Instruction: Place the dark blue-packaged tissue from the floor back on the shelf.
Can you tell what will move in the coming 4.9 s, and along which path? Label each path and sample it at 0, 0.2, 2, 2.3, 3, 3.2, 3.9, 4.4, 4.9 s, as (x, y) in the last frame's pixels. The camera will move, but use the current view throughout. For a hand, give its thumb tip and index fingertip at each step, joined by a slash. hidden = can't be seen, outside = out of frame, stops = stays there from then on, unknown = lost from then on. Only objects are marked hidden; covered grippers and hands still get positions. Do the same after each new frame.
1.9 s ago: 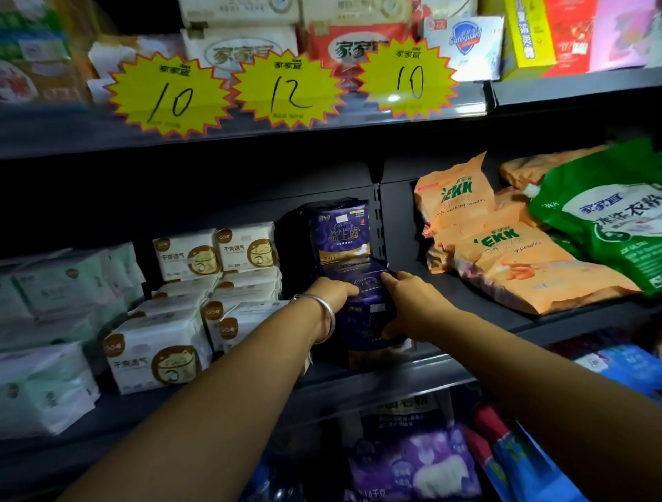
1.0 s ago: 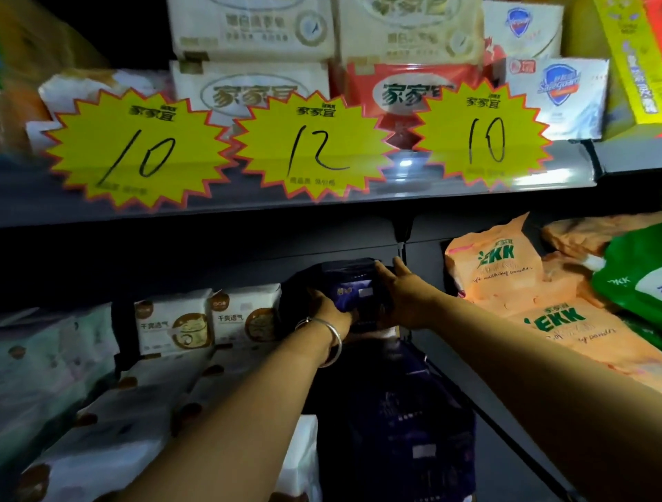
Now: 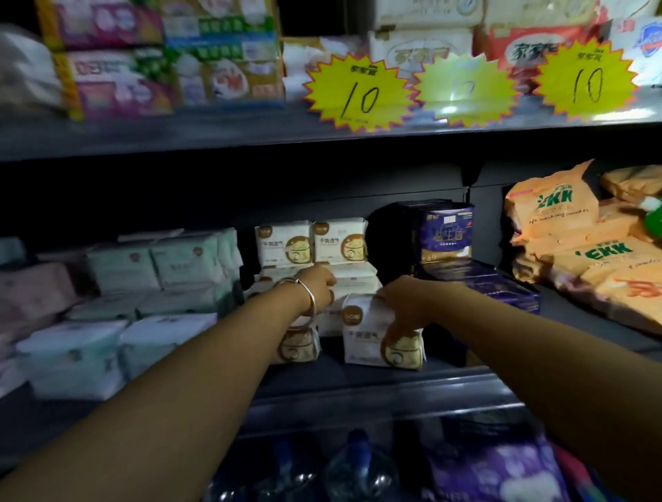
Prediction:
white and brown tissue pack: (383, 331) (359, 332) (349, 326) stops
white and brown tissue pack: (293, 340) (287, 337) (274, 332) stops
mint green tissue pack: (165, 344) (165, 344) (165, 344) (165, 344) (165, 344) (165, 344) (147, 352) (146, 346) (137, 339)
mint green tissue pack: (72, 360) (72, 360) (72, 360) (72, 360) (72, 360) (79, 359) (102, 355) (92, 351) (79, 351)
left hand: (328, 294)/(331, 284) (315, 295)/(321, 282) unknown
right hand: (380, 347)/(385, 314) (363, 334)/(356, 305) (339, 249)/(350, 232) (333, 252)/(349, 233) (282, 273)/(291, 268) (219, 297)/(233, 299) (148, 355)/(167, 309) (146, 358)/(182, 291) (167, 281)/(188, 233)

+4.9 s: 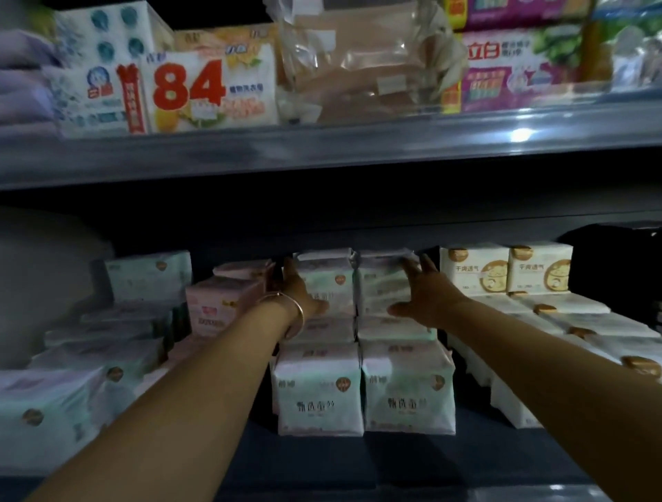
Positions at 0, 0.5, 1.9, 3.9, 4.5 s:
large mint green tissue pack: (47, 419) (47, 419) (47, 419) (47, 419) (87, 410)
left hand: (336, 298)/(288, 255) (326, 298)/(308, 252) (183, 328)/(181, 291) (165, 347)/(178, 329) (3, 371)/(15, 369)
right hand: (386, 308)/(397, 253) (381, 298)/(370, 262) (224, 336)/(246, 301) (190, 355)/(218, 341) (12, 431)/(93, 375)

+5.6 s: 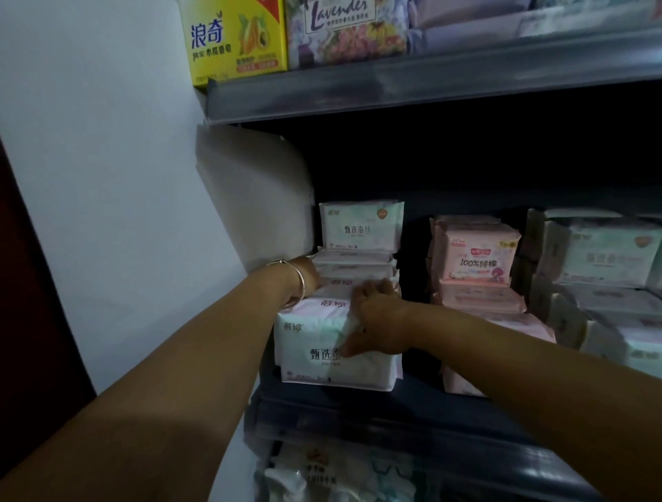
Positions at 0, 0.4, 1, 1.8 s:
left hand: (318, 276)/(312, 277) (321, 279)/(316, 275) (325, 265)/(316, 267) (324, 258)/(313, 262)
right hand: (334, 354)/(355, 282) (331, 352)/(355, 281) (345, 268)/(356, 269) (345, 266)/(352, 263)

